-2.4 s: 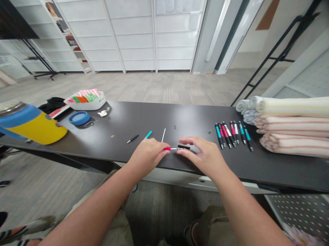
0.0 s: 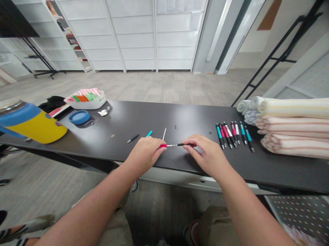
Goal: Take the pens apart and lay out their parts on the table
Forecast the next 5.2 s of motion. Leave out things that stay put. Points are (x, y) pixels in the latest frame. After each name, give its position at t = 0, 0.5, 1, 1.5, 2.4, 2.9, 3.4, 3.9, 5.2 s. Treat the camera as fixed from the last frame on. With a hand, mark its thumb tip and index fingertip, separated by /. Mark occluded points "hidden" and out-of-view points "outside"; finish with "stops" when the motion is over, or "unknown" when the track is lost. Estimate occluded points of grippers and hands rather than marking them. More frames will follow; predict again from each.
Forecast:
pink pen barrel: (163, 146) (167, 151) (167, 151) (168, 151) (169, 152) (169, 153) (170, 153) (179, 169) (167, 152)
black pen lower tube: (186, 145) (179, 151) (178, 151) (176, 152) hidden hidden hidden (189, 171) (177, 151)
black rubber grip sleeve: (214, 147) (214, 147) (214, 147) (214, 147) (214, 147) (214, 147) (214, 147) (214, 146) (186, 151)
left hand: (165, 149)/(165, 148) (169, 154)/(168, 152) (169, 153)/(168, 152) (169, 153)/(167, 152) (169, 154)/(168, 153) (170, 154)/(167, 154) (169, 154)/(170, 152) (179, 173)/(179, 169) (168, 156)/(168, 153)
right hand: (186, 147)/(183, 146) (177, 153)/(174, 152) (178, 154)/(174, 152) (175, 155)/(175, 152) (175, 155)/(176, 155) (174, 155)/(175, 157) (174, 156)/(177, 159) (213, 148)/(216, 149) (184, 154)/(181, 152)

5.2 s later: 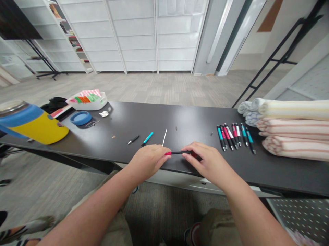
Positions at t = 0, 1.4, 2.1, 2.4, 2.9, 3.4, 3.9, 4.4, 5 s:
pink pen barrel: (168, 154) (175, 158) (181, 163) (173, 155) (173, 152) (174, 152) (172, 155) (173, 157) (174, 159)
black pen lower tube: (178, 152) (182, 157) (188, 163) (181, 153) (181, 149) (184, 151) (183, 155) (183, 156) (184, 159)
black rubber grip sleeve: (187, 152) (190, 156) (196, 164) (186, 152) (187, 148) (190, 150) (188, 155) (187, 157) (187, 159)
left hand: (169, 157)/(169, 155) (176, 162)/(174, 160) (181, 167)/(175, 166) (174, 158)/(172, 156) (172, 157)/(174, 152) (168, 155)/(167, 156) (168, 159)/(167, 161) (169, 160)/(169, 163) (170, 162)/(170, 163)
right hand: (185, 156)/(182, 153) (207, 143)/(185, 139) (221, 141)/(187, 134) (239, 132)/(209, 123) (215, 137)/(199, 130) (190, 154)/(189, 150) (186, 158)/(184, 155) (183, 160)/(182, 157) (183, 161)/(181, 159)

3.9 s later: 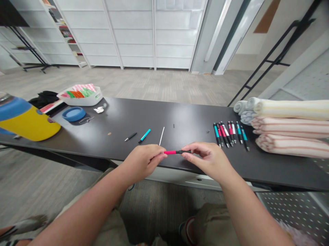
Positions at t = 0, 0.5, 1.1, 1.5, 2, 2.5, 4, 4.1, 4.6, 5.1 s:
black rubber grip sleeve: (185, 152) (185, 154) (185, 156) (185, 157) (186, 156) (185, 153) (180, 148) (180, 148) (178, 148) (177, 150)
small metal pen tip: (208, 132) (208, 132) (208, 132) (208, 132) (208, 132) (208, 132) (187, 146) (187, 147) hidden hidden
left hand: (165, 156)/(165, 158) (166, 158)/(166, 160) (167, 159)/(167, 161) (168, 161)/(167, 162) (169, 161)/(166, 165) (170, 158)/(166, 162) (165, 151)/(164, 154) (164, 151)/(164, 154) (163, 150)/(165, 150) (162, 148)/(165, 148)
right hand: (183, 155)/(182, 152) (181, 157)/(179, 155) (180, 158)/(178, 157) (179, 159)/(177, 157) (178, 160)/(177, 159) (211, 133)/(210, 128) (187, 147)/(186, 149) (187, 148)/(186, 151) (185, 152)/(187, 155) (183, 153)/(188, 162)

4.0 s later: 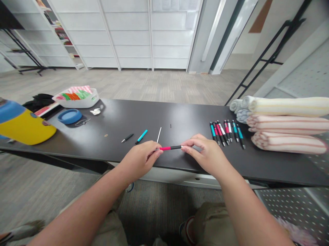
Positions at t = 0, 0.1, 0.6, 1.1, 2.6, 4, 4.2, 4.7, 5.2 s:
pink pen barrel: (165, 148) (165, 148) (165, 148) (163, 148) (124, 141) (153, 138) (182, 128) (210, 135) (210, 135)
black pen lower tube: (175, 148) (175, 148) (174, 148) (173, 150) (136, 153) (162, 150) (186, 137) (198, 141) (210, 144)
black rubber grip sleeve: (176, 148) (176, 148) (175, 148) (174, 150) (136, 153) (162, 150) (186, 137) (198, 141) (210, 144)
small metal pen tip: (183, 146) (183, 147) hidden hidden (142, 157) hidden hidden hidden (209, 150)
left hand: (161, 152)/(160, 154) (161, 152)/(160, 154) (159, 150)/(162, 151) (158, 149)/(162, 148) (118, 120)/(117, 140) (142, 124)/(160, 133) (154, 132)/(155, 129) (125, 132)/(129, 131) (128, 136)/(126, 138)
right hand: (184, 147)/(182, 149) (183, 147)/(182, 151) (181, 151)/(183, 154) (179, 153)/(184, 162) (158, 160)/(157, 155) (162, 155)/(168, 165) (186, 143)/(190, 152) (196, 143)/(204, 153) (169, 152)/(176, 159)

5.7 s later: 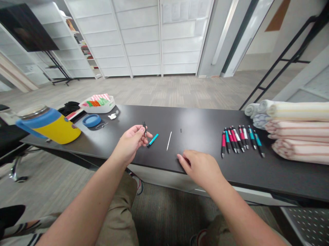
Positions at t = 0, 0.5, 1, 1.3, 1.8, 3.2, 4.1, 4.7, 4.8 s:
black pen grip section with silver tip: (145, 130) (182, 157) (190, 148) (190, 147) stops
teal pen barrel: (153, 140) (153, 140) (153, 139) (155, 135) (155, 131) (164, 140) (176, 147) (178, 147) (180, 147)
white ink refill: (169, 141) (169, 141) (169, 141) (169, 141) (169, 141) (185, 144) (183, 148) hidden hidden
left hand: (147, 127)/(147, 130) (177, 162)/(176, 160) (153, 141)/(151, 141) (153, 138)/(153, 138) (158, 131)/(158, 133) (163, 143)/(166, 141) (173, 150)/(177, 150) (177, 153)/(181, 152) (178, 152)/(179, 153)
right hand: (180, 156)/(187, 163) (180, 158)/(177, 159) (191, 149)/(192, 150) (190, 148)/(191, 148) (167, 167)/(166, 149) (198, 155)/(198, 152) (186, 151)/(184, 151) (183, 150)/(181, 150) (184, 149)/(182, 146)

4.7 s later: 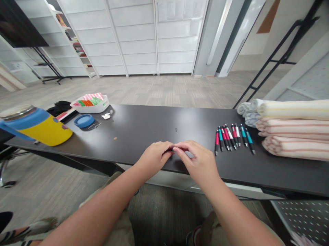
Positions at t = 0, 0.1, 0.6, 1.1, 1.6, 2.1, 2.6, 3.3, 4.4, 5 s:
black pen grip section with silver tip: (183, 144) (183, 144) (184, 143) (185, 134) (179, 136) (179, 135) (190, 127) (181, 126) (196, 143) (192, 142)
teal pen barrel: (172, 147) (173, 146) (173, 146) (174, 146) (175, 146) (175, 146) (174, 147) (176, 144) (173, 141) (173, 140)
small pen spring: (176, 129) (176, 129) (176, 129) (176, 129) (176, 129) (176, 129) (176, 129) (177, 131) (186, 140) (183, 139)
left hand: (172, 153)/(175, 152) (172, 152)/(174, 152) (173, 152)/(174, 151) (175, 152)/(176, 152) (174, 152)/(175, 151) (174, 152)/(176, 151) (175, 153)/(175, 152) (173, 151)/(176, 149) (171, 143)/(173, 146) (171, 143)/(177, 143)
right hand: (177, 150)/(175, 149) (178, 148)/(176, 145) (185, 145)/(184, 146) (184, 138)/(184, 134) (179, 141)/(179, 137) (180, 140)/(179, 135) (190, 130)/(185, 129) (179, 128)/(181, 129) (188, 139)/(185, 141) (183, 138)/(182, 141)

